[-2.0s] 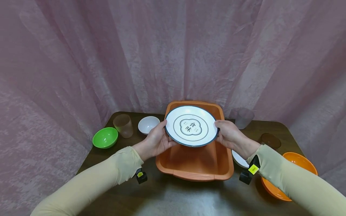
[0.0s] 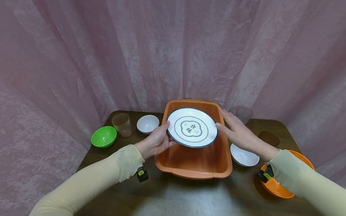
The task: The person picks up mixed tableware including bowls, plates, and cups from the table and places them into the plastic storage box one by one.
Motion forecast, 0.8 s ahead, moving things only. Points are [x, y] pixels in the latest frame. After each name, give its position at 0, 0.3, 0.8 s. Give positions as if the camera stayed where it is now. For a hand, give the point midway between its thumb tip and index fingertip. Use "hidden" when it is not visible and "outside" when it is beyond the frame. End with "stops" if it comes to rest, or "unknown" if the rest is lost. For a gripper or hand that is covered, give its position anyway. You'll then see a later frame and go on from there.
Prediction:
right hand: [216, 117] [213, 126] unknown

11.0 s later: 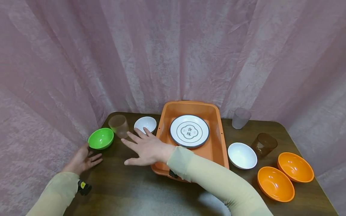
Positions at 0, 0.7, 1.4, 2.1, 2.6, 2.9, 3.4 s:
green plastic bowl: [101, 139] [101, 139] [101, 139] [98, 143] [98, 144] [101, 143] [113, 136]
left hand: [90, 142] [92, 143] [93, 142] [89, 141] [89, 140] [91, 138] [106, 130]

